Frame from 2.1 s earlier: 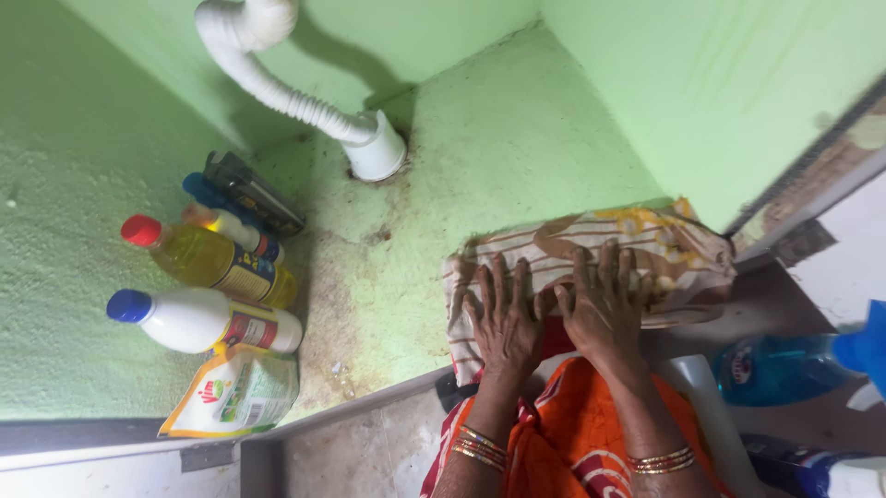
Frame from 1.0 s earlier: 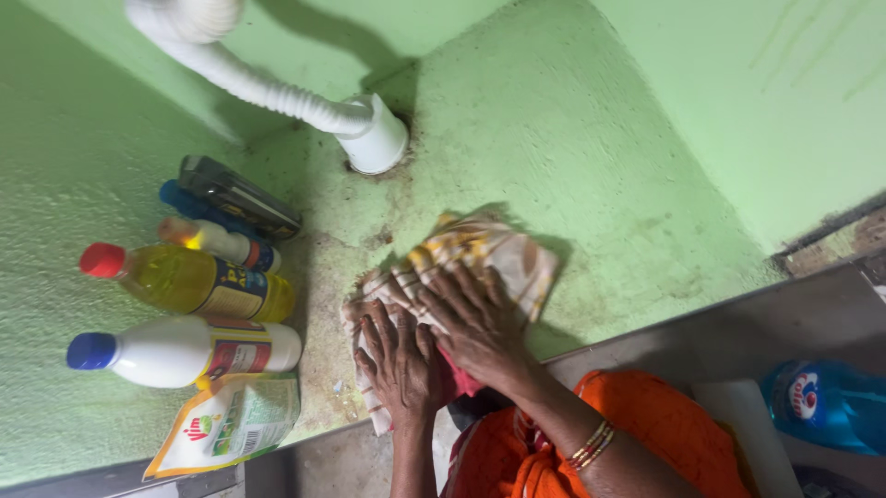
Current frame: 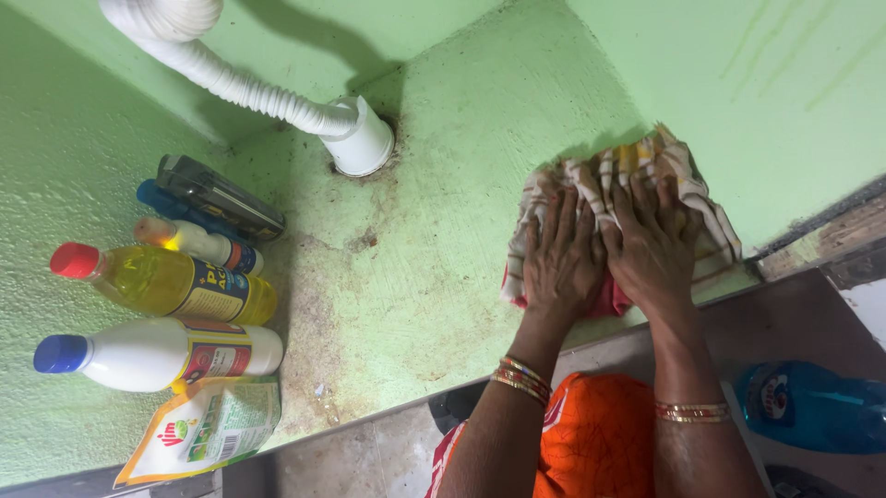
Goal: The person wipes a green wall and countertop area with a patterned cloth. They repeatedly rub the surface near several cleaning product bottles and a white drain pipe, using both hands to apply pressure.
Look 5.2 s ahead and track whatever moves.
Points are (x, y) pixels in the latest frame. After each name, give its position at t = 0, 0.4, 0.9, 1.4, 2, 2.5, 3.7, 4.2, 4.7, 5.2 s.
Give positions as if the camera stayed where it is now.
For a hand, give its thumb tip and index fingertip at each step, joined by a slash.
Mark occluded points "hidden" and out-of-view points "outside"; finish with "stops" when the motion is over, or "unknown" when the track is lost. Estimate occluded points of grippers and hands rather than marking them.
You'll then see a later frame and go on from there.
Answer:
patterned cloth: (619, 224) (574, 170) (486, 171) (449, 206) (514, 271) (599, 229) (494, 94) (439, 144) (440, 220) (502, 276)
left hand: (599, 236)/(584, 198) (551, 188)/(540, 162) (464, 188)/(455, 167) (433, 224)/(415, 201) (492, 290)/(472, 253) (574, 249)/(558, 210) (487, 143)/(464, 118) (449, 196)/(417, 174) (447, 276)/(415, 247) (476, 332)/(457, 291)
right hand: (603, 224)/(618, 186) (552, 170)/(561, 137) (466, 183)/(455, 147) (435, 217)/(420, 188) (496, 283)/(490, 246) (581, 231)/(587, 192) (469, 97)/(480, 61) (408, 152)/(406, 128) (410, 228)/(405, 200) (472, 286)/(475, 241)

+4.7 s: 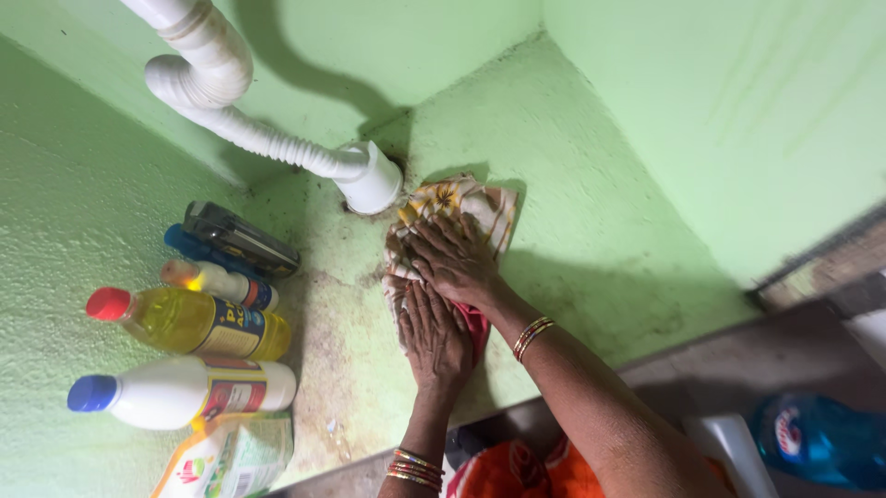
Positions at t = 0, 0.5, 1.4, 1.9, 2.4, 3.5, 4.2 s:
patterned cloth: (447, 256) (512, 311) (629, 273) (512, 264) (510, 322) (571, 183) (462, 246)
left hand: (456, 311)/(423, 283) (488, 369)/(467, 327) (608, 319)/(593, 275) (505, 304)/(480, 270) (498, 369)/(478, 326) (551, 229)/(533, 195) (455, 284)/(427, 252)
right hand: (418, 265)/(413, 238) (482, 321)/(484, 276) (616, 266)/(639, 225) (499, 257)/(495, 220) (491, 331)/(494, 287) (543, 179)/(567, 139) (436, 250)/(435, 216)

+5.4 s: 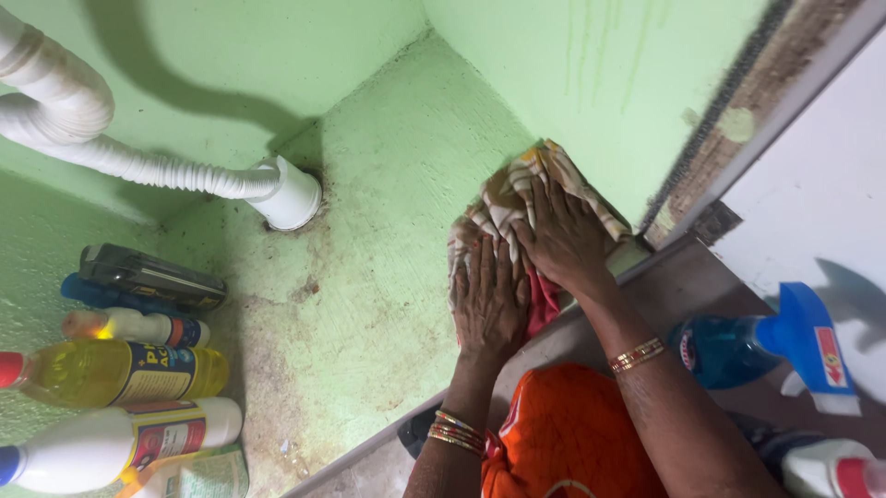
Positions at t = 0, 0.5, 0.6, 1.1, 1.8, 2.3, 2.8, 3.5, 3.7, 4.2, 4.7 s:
patterned cloth: (532, 238) (479, 159) (470, 147) (416, 124) (368, 214) (391, 291) (474, 300) (479, 194) (435, 205) (360, 248) (321, 285)
left hand: (523, 278)/(506, 239) (480, 205)/(459, 173) (473, 196)/(451, 165) (424, 183)/(399, 156) (391, 262)/(359, 241) (415, 346)/(370, 320) (441, 359)/(407, 321) (457, 243)/(424, 214) (419, 245)/(397, 222) (348, 286)/(325, 260) (304, 308)/(275, 294)
right hand: (516, 224)/(537, 181) (465, 153)/(476, 124) (456, 141)/(468, 110) (397, 119)/(409, 85) (335, 221)/(332, 190) (354, 304)/(345, 264) (475, 301)/(475, 257) (461, 190)/(473, 151) (418, 215)/(419, 177) (346, 266)/(337, 236) (310, 308)/(300, 278)

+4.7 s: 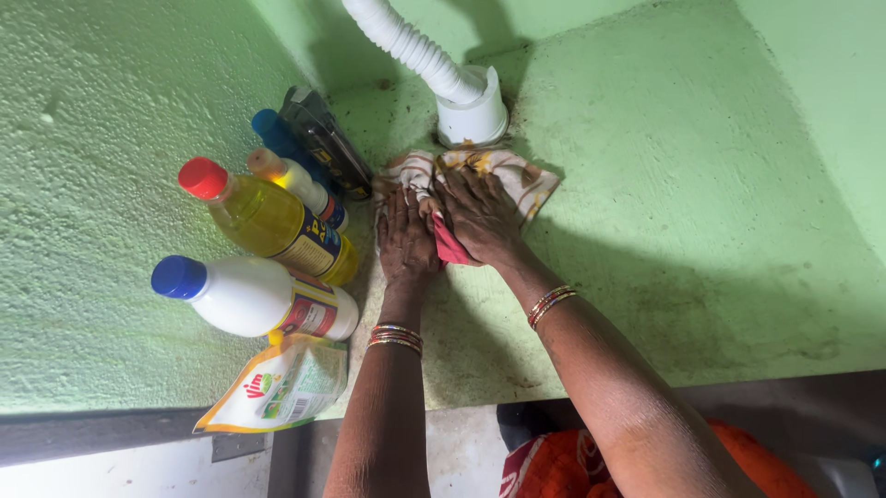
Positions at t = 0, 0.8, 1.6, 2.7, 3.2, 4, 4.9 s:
patterned cloth: (457, 198) (442, 258) (476, 334) (537, 215) (481, 181) (453, 231) (471, 327)
left hand: (430, 213)/(406, 186) (416, 279)/(381, 257) (459, 364)/(421, 335) (504, 225)/(491, 193) (455, 182)/(443, 156) (425, 239)/(392, 209) (443, 345)/(409, 313)
right hand: (440, 216)/(440, 181) (425, 287)/(414, 248) (476, 363)/(454, 330) (506, 216)/(522, 181) (459, 181)/(469, 149) (425, 245)/(426, 215) (456, 359)/(447, 324)

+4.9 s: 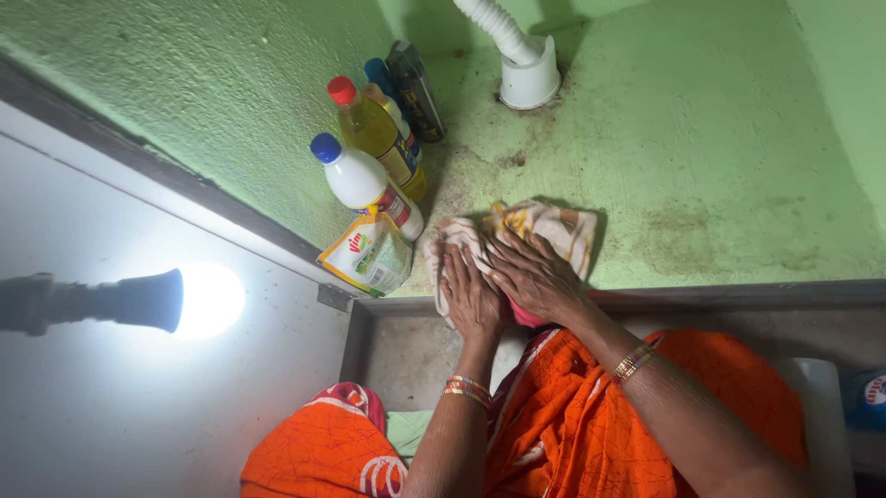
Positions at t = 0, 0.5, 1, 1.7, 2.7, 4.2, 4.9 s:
patterned cloth: (512, 260) (605, 254) (541, 241) (536, 278) (539, 227) (594, 262) (615, 208)
left hand: (488, 274)/(464, 245) (572, 276)/(551, 243) (511, 255)/(488, 231) (509, 310)/(506, 302) (513, 237)/(498, 210) (568, 279)/(556, 246) (586, 211)/(582, 179)
right hand: (497, 280)/(493, 254) (587, 253)/(585, 234) (515, 245)/(524, 210) (515, 296)/(512, 291) (515, 231)/(517, 205) (576, 283)/(578, 253) (596, 210)/(606, 190)

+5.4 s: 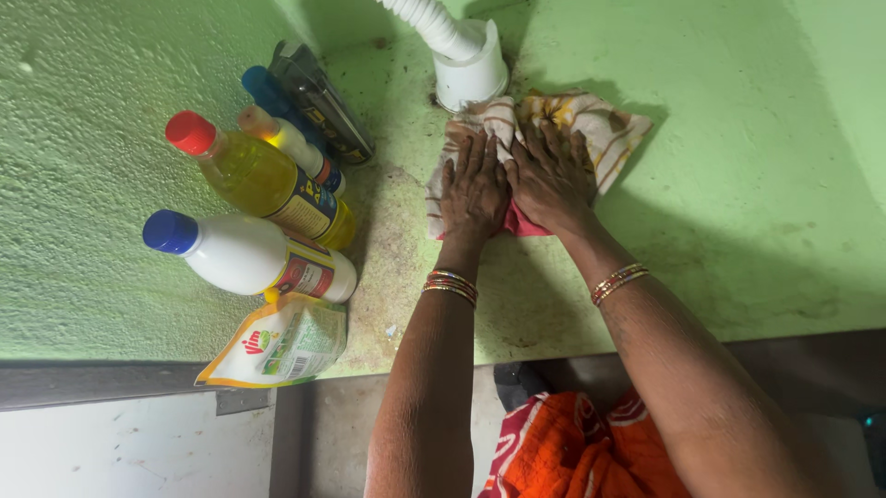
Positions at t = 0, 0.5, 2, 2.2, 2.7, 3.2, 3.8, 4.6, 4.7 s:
patterned cloth: (533, 160) (471, 170) (553, 296) (589, 275) (527, 271) (500, 186) (500, 134) (536, 149) (546, 129)
left hand: (501, 168)/(492, 134) (440, 177)/(422, 148) (499, 318)/(494, 321) (538, 286)/(525, 266) (495, 275)/(473, 239) (482, 196)/(461, 166) (483, 144)/(462, 123) (531, 173)/(503, 144) (538, 155)/(511, 125)
right hand: (509, 165)/(517, 141) (447, 178)/(451, 148) (539, 302)/(528, 290) (565, 282)/(567, 249) (511, 278)/(513, 247) (491, 192)/(488, 170) (486, 132)/(485, 112) (521, 152)/(515, 140) (530, 134)/(526, 124)

